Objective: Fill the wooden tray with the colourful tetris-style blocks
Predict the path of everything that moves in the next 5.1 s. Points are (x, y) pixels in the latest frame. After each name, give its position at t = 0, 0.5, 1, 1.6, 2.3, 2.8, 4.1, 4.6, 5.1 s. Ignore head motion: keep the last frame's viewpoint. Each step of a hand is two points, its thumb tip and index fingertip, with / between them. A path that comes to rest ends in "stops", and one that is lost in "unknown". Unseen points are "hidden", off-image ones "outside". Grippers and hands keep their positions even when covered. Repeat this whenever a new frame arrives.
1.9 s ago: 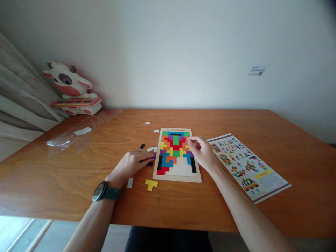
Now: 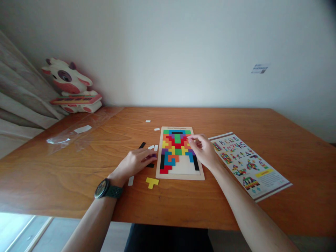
purple L-shaped block: (154, 156) (167, 157) (171, 159) (164, 150) (163, 152) hidden hidden hidden hidden
yellow T-shaped block: (152, 182) (152, 182) (152, 182) (151, 183) (150, 191) (153, 185) (178, 157) (175, 171) (175, 173)
left hand: (155, 158)/(158, 153) (166, 168)/(171, 162) (167, 165)/(170, 159) (160, 153)/(162, 149) (162, 154)/(164, 151) (160, 154)/(164, 153) (159, 155)/(164, 155) stops
right hand: (189, 140)/(188, 139) (170, 159)/(167, 156) (172, 158)/(172, 156) (152, 188)/(151, 184) (149, 197)/(142, 188) (150, 196)/(146, 178) (174, 154)/(175, 154) (172, 167)/(176, 164) (173, 171)/(176, 164)

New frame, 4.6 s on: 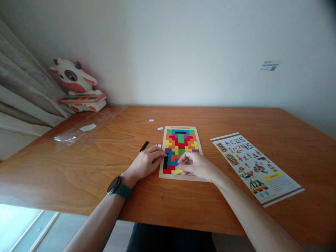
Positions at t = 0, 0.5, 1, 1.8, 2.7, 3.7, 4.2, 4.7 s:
purple L-shaped block: hidden hidden hidden (168, 158) (191, 137) (197, 154) (200, 172) (200, 173)
left hand: (162, 156)/(167, 156) (161, 156)/(168, 157) (161, 156)/(167, 157) (166, 160)/(162, 160) (159, 152)/(164, 147) (159, 152)/(163, 150) stops
right hand: (176, 167)/(180, 164) (176, 171)/(179, 164) (177, 168)/(179, 164) (172, 161)/(170, 159) (192, 138)/(190, 141) (193, 155)/(192, 151) (195, 170)/(195, 168) (194, 168)/(199, 164)

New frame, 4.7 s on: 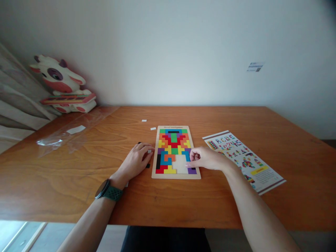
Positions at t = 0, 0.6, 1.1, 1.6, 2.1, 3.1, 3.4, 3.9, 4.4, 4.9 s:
short white block: hidden (150, 149) (149, 149) (151, 151) (180, 146) (193, 134) (193, 134) (198, 134) (196, 135) (197, 139)
long black bar block: (140, 143) (140, 143) (140, 143) (140, 143) (140, 143) (138, 145) (142, 146) (145, 152) (147, 156) (148, 148)
left hand: (151, 152)/(156, 151) (151, 152)/(152, 147) (150, 150)/(151, 149) (148, 150)/(150, 147) (174, 147)/(176, 146) (139, 145)/(139, 146) (142, 148)/(144, 147) (150, 154)/(150, 152) (146, 157)/(146, 156) (151, 150)/(148, 147)
right hand: (186, 167)/(192, 163) (189, 138)/(192, 145) (190, 136)/(191, 142) (188, 137)/(187, 141) (181, 143)/(177, 146) (194, 134)/(194, 133) (194, 134)/(195, 133) (197, 133)/(198, 133) (196, 134)/(197, 134) (198, 137)/(197, 137)

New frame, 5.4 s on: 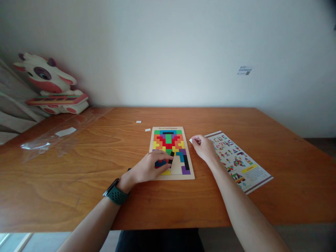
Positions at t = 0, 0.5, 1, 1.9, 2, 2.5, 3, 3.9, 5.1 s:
short white block: (191, 141) (191, 141) (191, 141) (191, 141) (191, 141) (178, 143) (176, 147) (169, 162) hidden
long black bar block: (171, 158) (174, 162) (175, 166) (173, 167) (173, 167) stops
left hand: (171, 165)/(175, 160) (174, 172)/(179, 164) (173, 172)/(179, 167) (168, 170)/(175, 162) (166, 167)/(173, 160) (163, 156)/(167, 150) (161, 163)/(173, 159) (159, 158)/(165, 159) (167, 172)/(177, 170)
right hand: (193, 140)/(191, 140) (193, 140)/(191, 140) (193, 140)/(191, 140) (193, 140)/(191, 140) (193, 140)/(191, 139) (177, 145)/(175, 141) (175, 146)/(176, 145) (167, 159)/(167, 159) (177, 156)/(173, 155)

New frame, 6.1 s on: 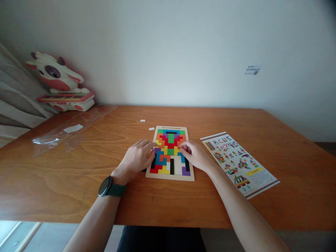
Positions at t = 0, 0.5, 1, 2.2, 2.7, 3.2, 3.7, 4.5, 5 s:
long black bar block: (137, 168) (139, 169) (137, 172) (159, 152) (177, 154) (176, 166) stops
left hand: (153, 150)/(157, 147) (139, 170)/(138, 165) (135, 173)/(132, 172) (161, 156)/(157, 153) (173, 156)/(170, 156) (170, 158)/(173, 158) (177, 171)/(179, 167) (167, 155)/(168, 152) (145, 149)/(143, 149)
right hand: (181, 149)/(179, 149) (181, 149)/(179, 148) (181, 149)/(180, 148) (179, 146)/(178, 146) (175, 153)/(175, 149) (174, 161)/(176, 160) (180, 151)/(180, 154) (187, 144)/(185, 140) (189, 141)/(190, 135)

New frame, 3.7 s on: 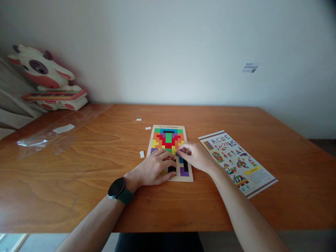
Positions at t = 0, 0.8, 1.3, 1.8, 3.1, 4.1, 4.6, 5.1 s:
short white block: (142, 154) (142, 154) (142, 154) (142, 150) (178, 162) stops
left hand: (175, 172)/(177, 168) (164, 156)/(166, 153) (142, 149)/(140, 150) (142, 147)/(142, 153) (172, 175)/(178, 171) (175, 180)/(183, 169) (153, 143)/(154, 136) (146, 121)/(139, 117)
right hand: (178, 152)/(178, 154) (185, 144)/(183, 140) (188, 141)/(189, 135) (188, 141)/(188, 136) (178, 163)/(180, 164) (180, 154)/(181, 156) (181, 143)/(183, 146) (181, 141)/(182, 144)

